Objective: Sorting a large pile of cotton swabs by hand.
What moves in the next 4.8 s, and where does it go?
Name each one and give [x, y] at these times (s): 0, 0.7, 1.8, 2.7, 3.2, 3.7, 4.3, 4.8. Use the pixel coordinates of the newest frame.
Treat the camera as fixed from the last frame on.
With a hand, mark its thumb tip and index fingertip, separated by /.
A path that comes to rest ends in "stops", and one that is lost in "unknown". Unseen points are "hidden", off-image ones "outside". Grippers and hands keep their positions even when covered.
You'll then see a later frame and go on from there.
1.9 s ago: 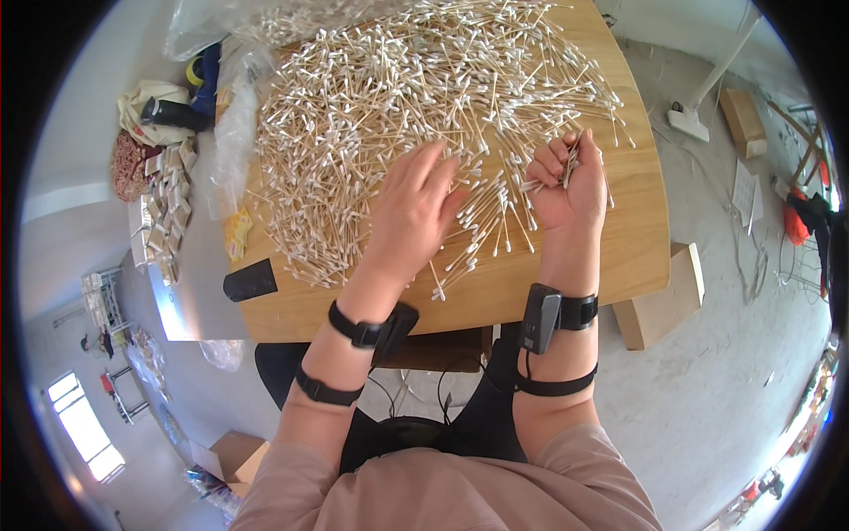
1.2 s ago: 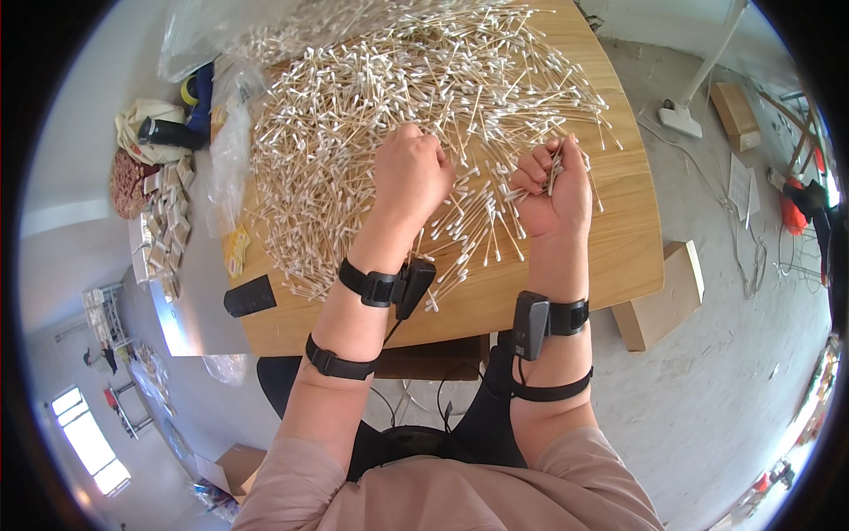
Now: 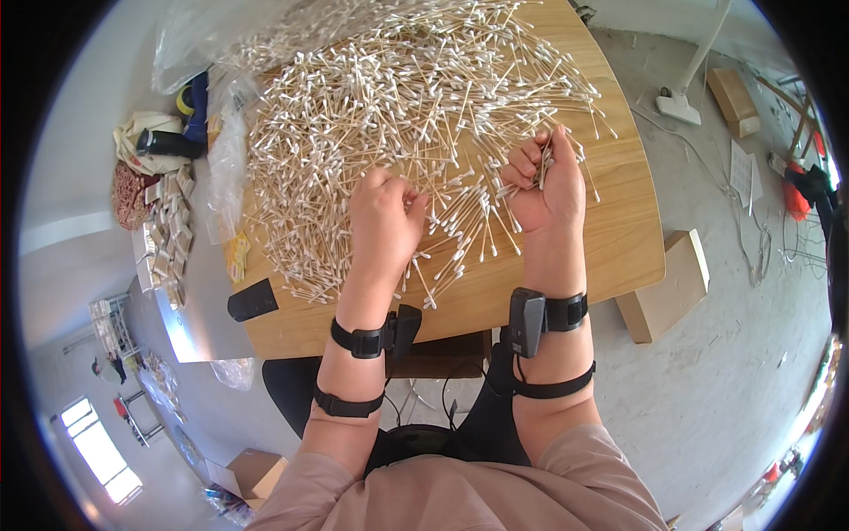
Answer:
bunch of cotton swabs: hidden [479, 169] [515, 162] [488, 166] [503, 163] [480, 170] [466, 170] [464, 171]
left hand: [420, 198]/[409, 201] [419, 176]/[425, 174] [417, 167]/[406, 168] [413, 138]/[416, 134] [402, 156]/[411, 150] [436, 153]/[435, 148] [464, 144]/[467, 142] [459, 130]/[455, 130]

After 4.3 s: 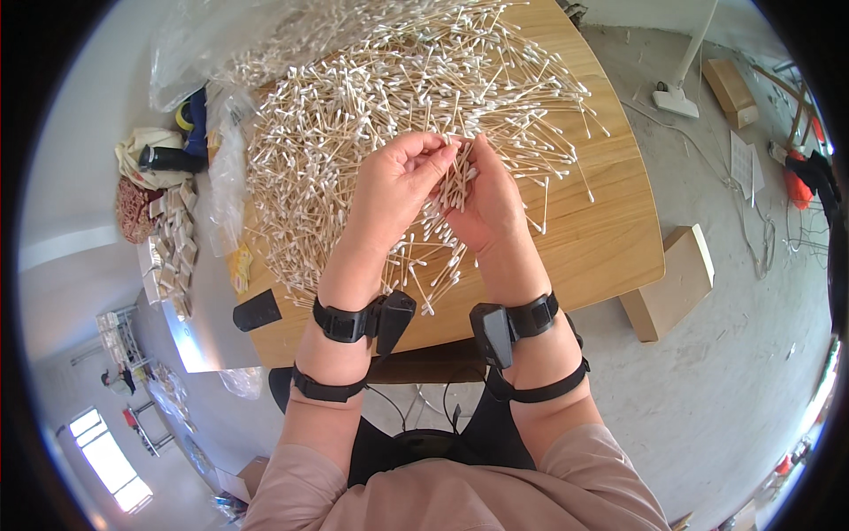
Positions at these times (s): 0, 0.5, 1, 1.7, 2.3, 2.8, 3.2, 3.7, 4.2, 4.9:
bunch of cotton swabs: [456, 177] [454, 177] [451, 168] [524, 160] [527, 165] [538, 165] [541, 167] [491, 176] [572, 172] [558, 174]
left hand: [451, 151]/[454, 149] [445, 137]/[443, 138] [379, 132]/[385, 126] [458, 139]/[444, 140] [381, 166]/[372, 169] [418, 168]/[417, 141] [447, 166]/[446, 159] [453, 150]/[452, 148] [453, 219]/[450, 172] [425, 153]/[428, 147]
right hand: [484, 139]/[451, 140] [479, 139]/[449, 144] [460, 142]/[446, 168] [544, 125]/[514, 147] [543, 129]/[523, 148] [555, 132]/[536, 148] [559, 132]/[539, 147] [524, 137]/[495, 143] [601, 143]/[585, 149] [594, 136]/[571, 149]

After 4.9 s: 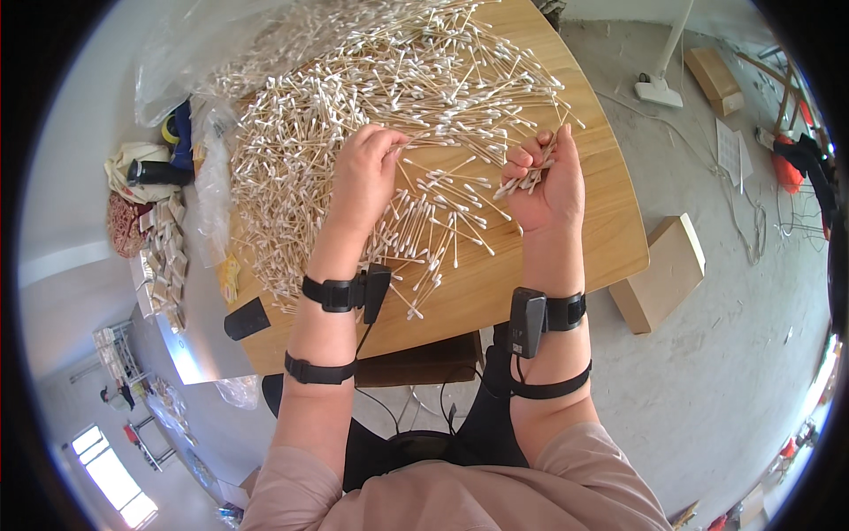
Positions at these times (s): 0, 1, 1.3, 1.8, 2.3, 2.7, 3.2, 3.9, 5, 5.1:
bunch of cotton swabs: [535, 169] [469, 175] [502, 168] [545, 165] [546, 167] [534, 167] [483, 170] [538, 166] [548, 166] [549, 168]
left hand: [402, 155]/[404, 149] [435, 141]/[433, 140] [432, 161]/[430, 137] [414, 188]/[408, 162] [431, 161]/[433, 156] [396, 156]/[397, 153] [407, 151]/[406, 143] [458, 149]/[451, 122] [510, 154]/[513, 112] [496, 174]/[500, 129]
right hand: [570, 129]/[546, 143] [501, 134]/[473, 145] [535, 130]/[511, 141] [574, 137]/[557, 143] [577, 140]/[561, 145] [563, 136]/[547, 143] [521, 138]/[494, 143] [569, 138]/[552, 145] [576, 142]/[559, 148] [576, 141]/[560, 147]

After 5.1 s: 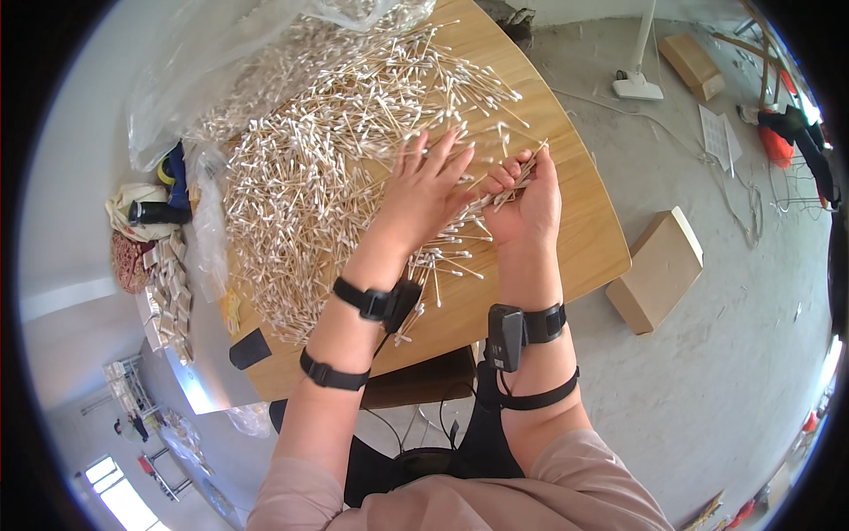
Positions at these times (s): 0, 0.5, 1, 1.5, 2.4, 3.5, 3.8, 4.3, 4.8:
bunch of cotton swabs: [517, 182] [515, 179] [516, 174] [463, 173] hidden hidden hidden hidden hidden
left hand: [468, 194]/[467, 150] [398, 250]/[393, 213] [292, 331]/[267, 317] [304, 320]/[275, 306] [309, 312]/[283, 298] unknown
right hand: [542, 151]/[525, 160] [540, 149]/[521, 159] [539, 141]/[519, 156] [478, 133]/[458, 162] [399, 382]/[414, 376] [396, 237]/[392, 232] [318, 249]/[305, 237] [337, 244]/[330, 237] [295, 218]/[288, 193]

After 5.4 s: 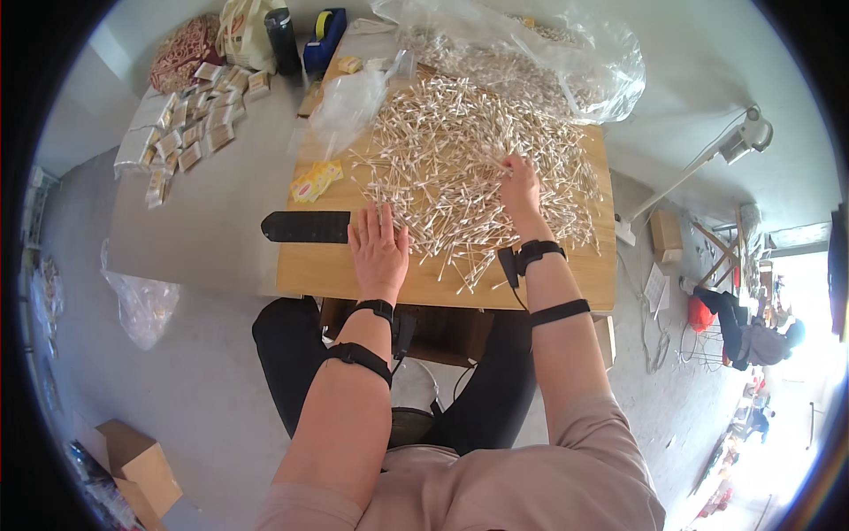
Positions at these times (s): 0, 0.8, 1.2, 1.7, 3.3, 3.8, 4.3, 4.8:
small bunch of cotton swabs: hidden hidden [464, 165] [423, 197] [349, 183] stops
left hand: [404, 230]/[386, 205] [404, 231]/[387, 205] [381, 225]/[371, 206] [417, 202]/[421, 188] [345, 160]/[357, 163] [344, 162]/[354, 165] stops
right hand: [509, 176]/[506, 165] [462, 162]/[464, 154] [465, 168]/[468, 165] [426, 195]/[426, 191] [445, 194]/[444, 176] [435, 171]/[437, 162] [413, 145]/[416, 128] [459, 144]/[458, 132]

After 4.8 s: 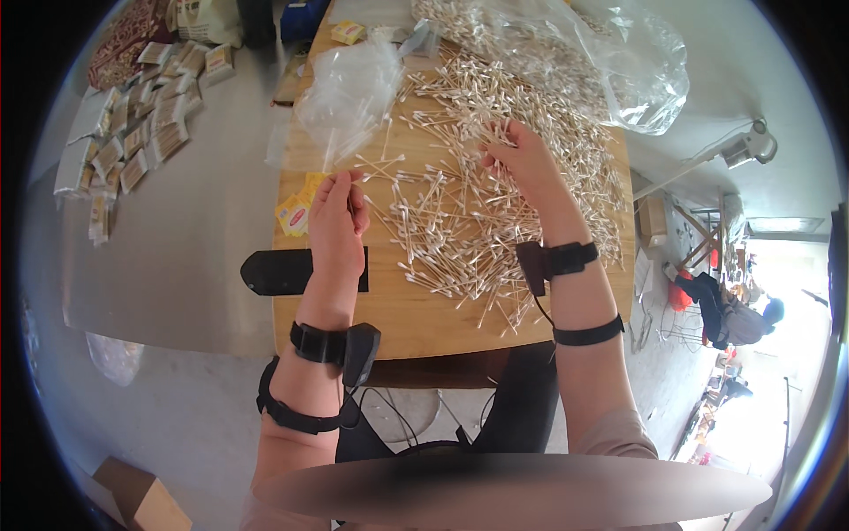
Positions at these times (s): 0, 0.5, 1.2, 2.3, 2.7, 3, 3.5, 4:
small bunch of cotton swabs: [352, 202] [350, 203] [352, 203] [404, 223] [333, 206] [333, 208] [348, 208] [346, 207]
left hand: [342, 174]/[358, 176] [343, 173]/[359, 176] [343, 175]/[359, 177] [391, 186]/[413, 205] [315, 174]/[338, 184] [317, 177]/[337, 179] [334, 176]/[354, 181] [334, 176]/[353, 182]
right hand: [493, 147]/[491, 131] [530, 179]/[523, 167] [510, 189]/[512, 179] [454, 183]/[448, 180] [472, 197]/[469, 190] [483, 146]/[486, 127] [452, 113]/[461, 67] [503, 131]/[516, 94]

